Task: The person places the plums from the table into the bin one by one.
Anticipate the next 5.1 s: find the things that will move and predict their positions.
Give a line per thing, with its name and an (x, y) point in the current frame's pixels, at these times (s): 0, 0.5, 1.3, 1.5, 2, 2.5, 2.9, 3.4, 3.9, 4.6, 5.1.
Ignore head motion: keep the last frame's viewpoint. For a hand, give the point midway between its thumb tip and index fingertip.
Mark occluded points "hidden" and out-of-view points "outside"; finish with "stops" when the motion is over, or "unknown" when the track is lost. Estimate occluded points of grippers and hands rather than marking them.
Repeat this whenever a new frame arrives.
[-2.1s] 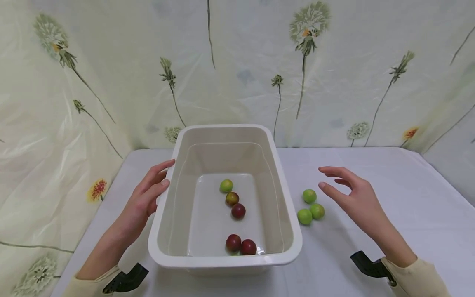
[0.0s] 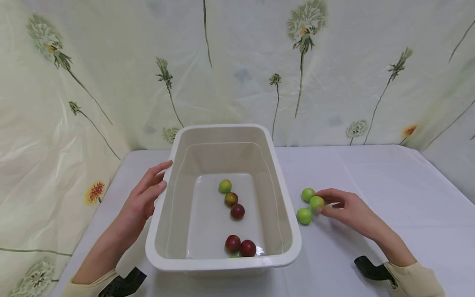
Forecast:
green plum: (317, 204) (315, 199) (308, 194) (307, 189) (304, 181) (300, 174) (300, 166) (298, 153) (287, 140) (251, 148) (233, 169)
right hand: (321, 200) (319, 195) (313, 190) (312, 187) (310, 179) (307, 173) (307, 166) (306, 153) (295, 140) (261, 150) (244, 171)

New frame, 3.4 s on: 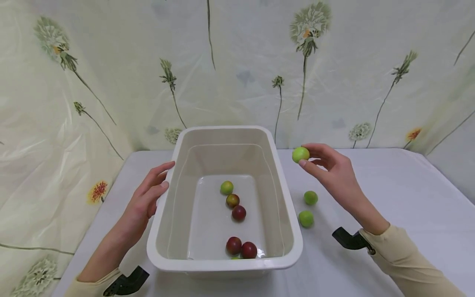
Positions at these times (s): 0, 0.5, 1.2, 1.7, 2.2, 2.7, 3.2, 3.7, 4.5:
green plum: (301, 155) (287, 142) (250, 149) (233, 170) (234, 185) (226, 230) stops
right hand: (308, 155) (297, 143) (263, 151) (246, 173) (246, 176) (247, 171) (251, 161) (271, 154) (301, 163)

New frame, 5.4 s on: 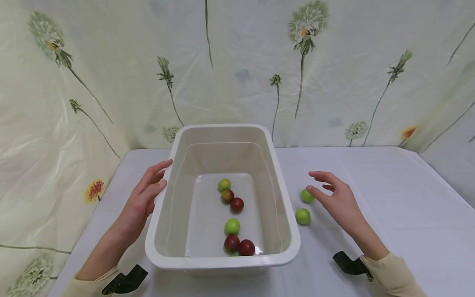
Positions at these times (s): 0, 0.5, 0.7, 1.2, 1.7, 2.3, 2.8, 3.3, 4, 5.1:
green plum: (306, 196) (306, 196) (306, 196) (307, 195) (308, 193) (306, 187) (304, 185) (302, 184) (301, 164) (274, 144)
right hand: (314, 179) (316, 186) (316, 188) (313, 191) (314, 189) (312, 184) (310, 183) (309, 181) (309, 163) (284, 145)

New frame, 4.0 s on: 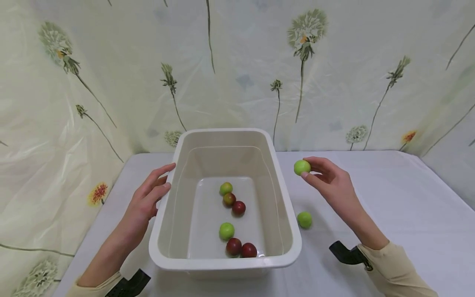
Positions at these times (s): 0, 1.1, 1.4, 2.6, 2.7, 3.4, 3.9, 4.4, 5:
green plum: (302, 167) (275, 147) (263, 148) (201, 233) stops
right hand: (309, 167) (285, 148) (273, 150) (246, 175) (246, 173) (272, 159) (297, 164) (307, 183) (310, 200)

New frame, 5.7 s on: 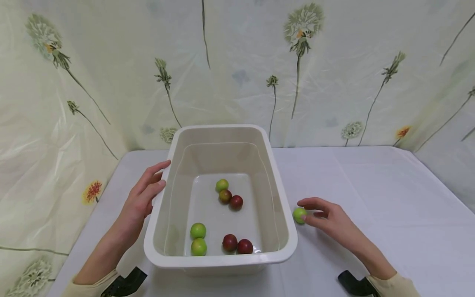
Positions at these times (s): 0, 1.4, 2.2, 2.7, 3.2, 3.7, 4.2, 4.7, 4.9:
green plum: (300, 215) (299, 209) (300, 193) (299, 183) (298, 173) (298, 161) (291, 150) (275, 144) (268, 144)
right hand: (306, 207) (306, 204) (305, 190) (306, 180) (305, 171) (305, 161) (299, 151) (284, 145) (277, 145)

